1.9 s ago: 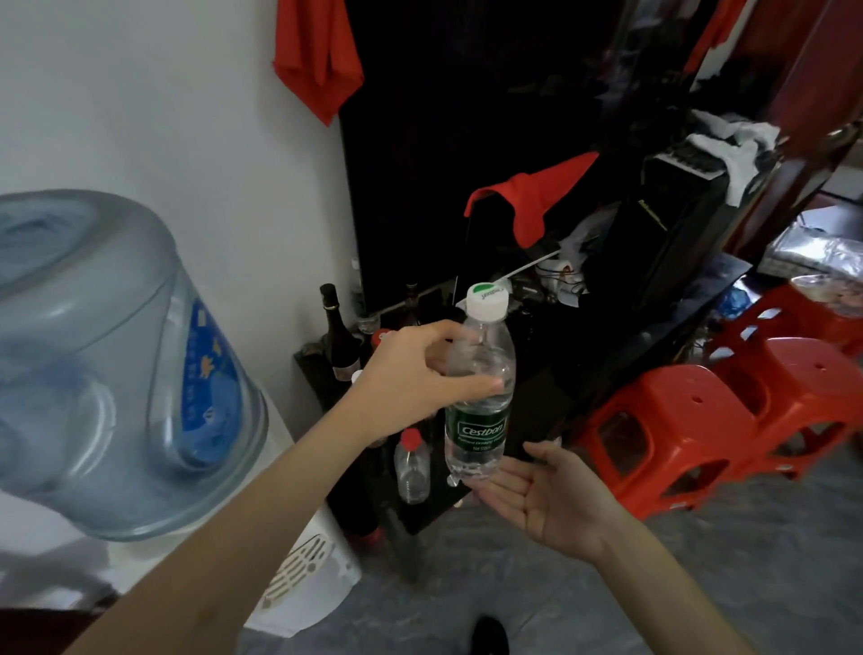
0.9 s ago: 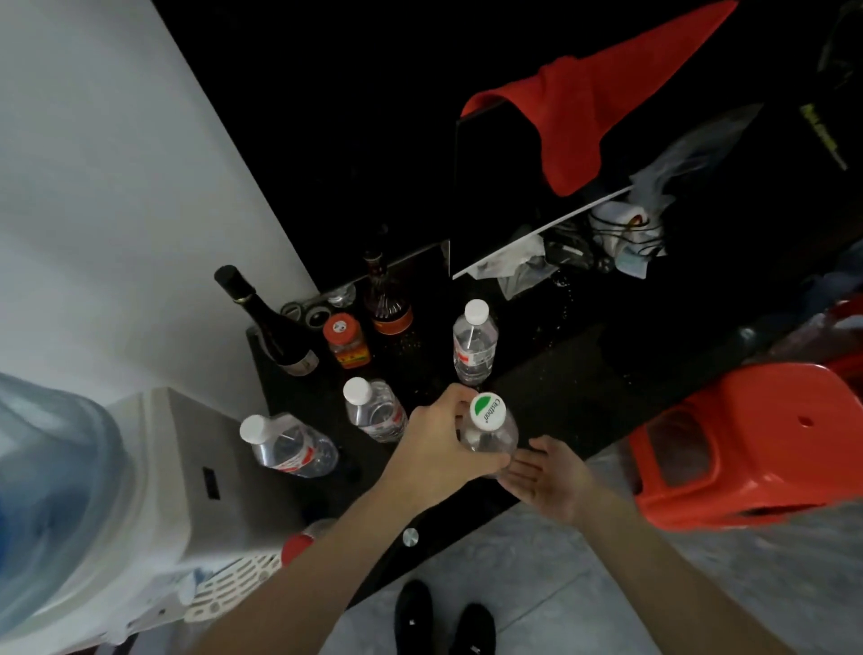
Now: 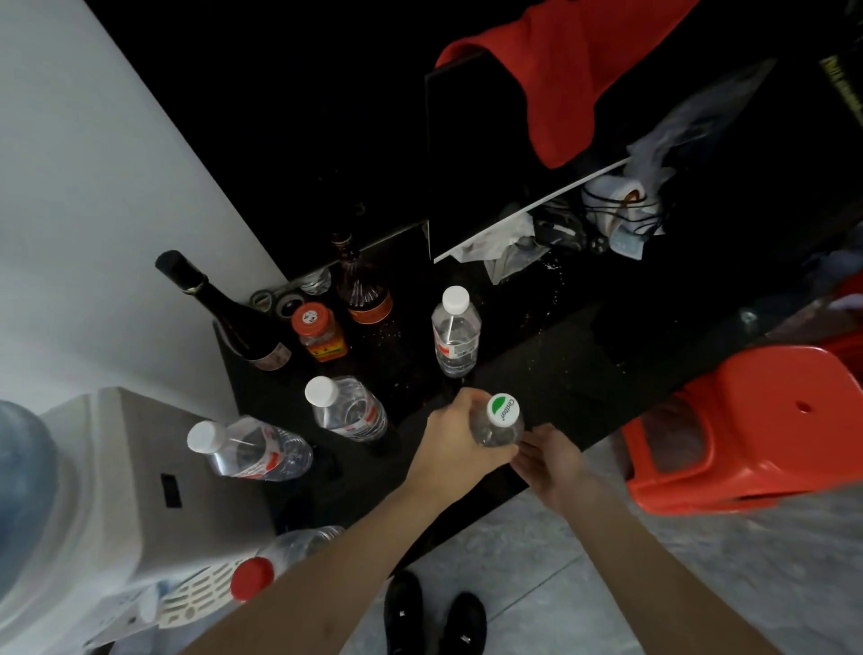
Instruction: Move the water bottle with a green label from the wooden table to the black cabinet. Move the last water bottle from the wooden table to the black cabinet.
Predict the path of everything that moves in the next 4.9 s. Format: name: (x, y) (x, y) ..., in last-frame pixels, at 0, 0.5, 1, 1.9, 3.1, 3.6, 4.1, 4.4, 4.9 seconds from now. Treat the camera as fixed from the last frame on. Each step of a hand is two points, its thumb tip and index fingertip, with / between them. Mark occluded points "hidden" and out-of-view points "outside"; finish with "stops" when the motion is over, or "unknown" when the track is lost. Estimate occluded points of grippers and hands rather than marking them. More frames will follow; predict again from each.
left hand: (514, 453)/(492, 403) (458, 449)/(452, 369) (182, 565)/(166, 412) unknown
right hand: (530, 434)/(511, 436) (543, 389)/(535, 396) (304, 463)/(330, 372) unknown

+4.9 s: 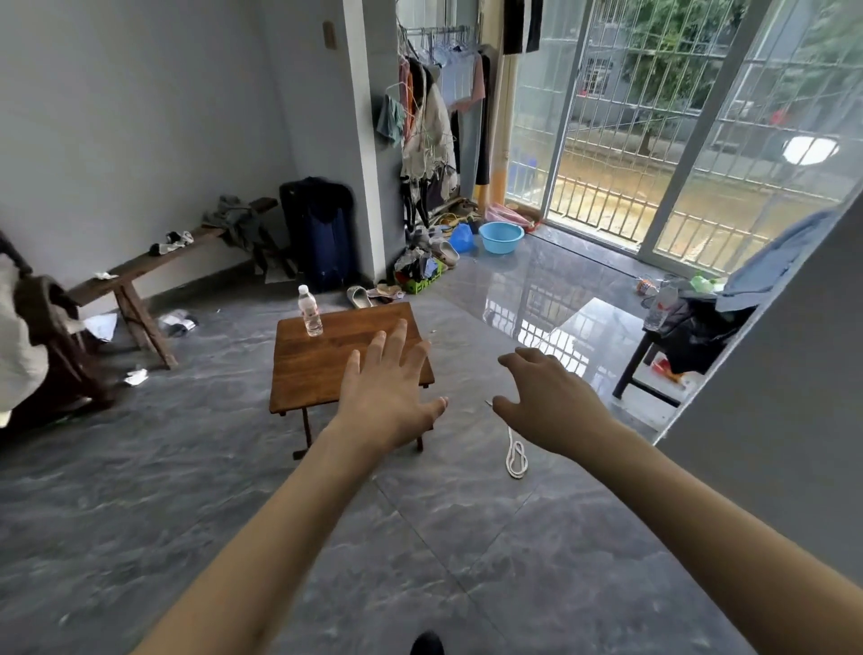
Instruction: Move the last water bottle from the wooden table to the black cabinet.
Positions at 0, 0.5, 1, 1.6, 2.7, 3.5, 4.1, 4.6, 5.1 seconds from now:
left hand: (447, 392)/(426, 331) (451, 280)/(438, 239) (512, 220)/(498, 194) (511, 187)/(495, 167) (409, 170)/(386, 161) (357, 208)/(333, 212) (310, 228)/(287, 237) (313, 282)/(290, 290) (319, 302)/(298, 308)
right hand: (493, 393)/(499, 354) (474, 281)/(481, 257) (533, 213)/(534, 198) (529, 182)/(526, 171) (418, 160)/(408, 158) (360, 195)/(348, 197) (319, 215)/(304, 214) (327, 273)/(315, 276) (329, 308)/(317, 310)

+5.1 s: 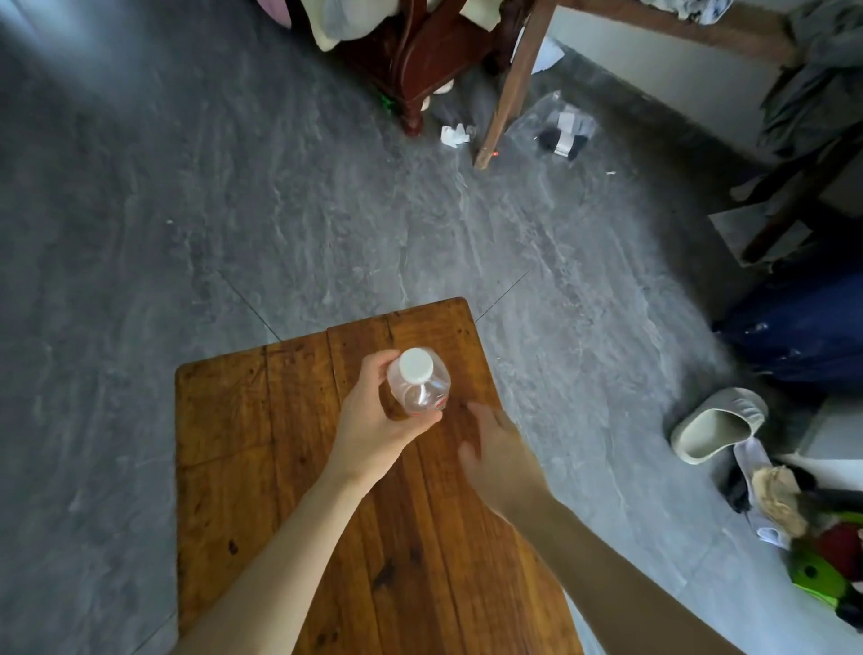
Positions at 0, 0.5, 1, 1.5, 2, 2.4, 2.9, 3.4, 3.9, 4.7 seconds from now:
clear water bottle with red and white label: (419, 384) (485, 345) (702, 261) hidden hidden hidden hidden hidden hidden hidden
left hand: (445, 417)/(407, 358) (510, 393)/(482, 306) unknown
right hand: (465, 441)/(469, 399) (538, 390)/(485, 401) (794, 416)/(630, 425) unknown

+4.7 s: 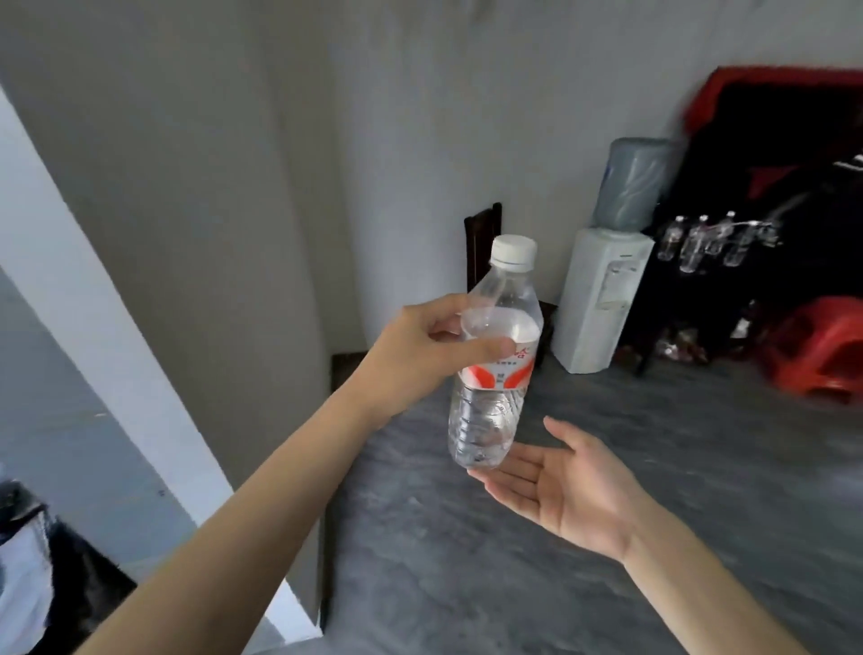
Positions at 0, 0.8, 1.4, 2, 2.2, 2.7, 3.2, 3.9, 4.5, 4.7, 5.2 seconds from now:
clear water bottle with red and white label: (495, 358) (575, 251) (636, 235) (699, 216) (698, 213) (699, 192) (721, 193) (746, 187) (743, 197) (736, 209) (720, 239)
left hand: (509, 351)/(503, 313) (586, 223)/(586, 217) (648, 210)/(649, 208) (712, 195)/(712, 192) (710, 192)/(710, 191) (709, 173)/(709, 174) (731, 174)/(731, 176) (751, 174)/(753, 173) (746, 183)/(751, 179) (739, 195)/(743, 190) (727, 227)/(724, 224)
right hand: (536, 420)/(481, 453) (592, 306)/(553, 324) (647, 280)/(612, 294) (703, 251)/(672, 263) (703, 244)/(674, 255) (700, 222)/(676, 230) (724, 220)/(701, 226) (749, 210)/(734, 211) (749, 217)/(732, 220) (745, 229)/(729, 231) (728, 252)/(716, 256)

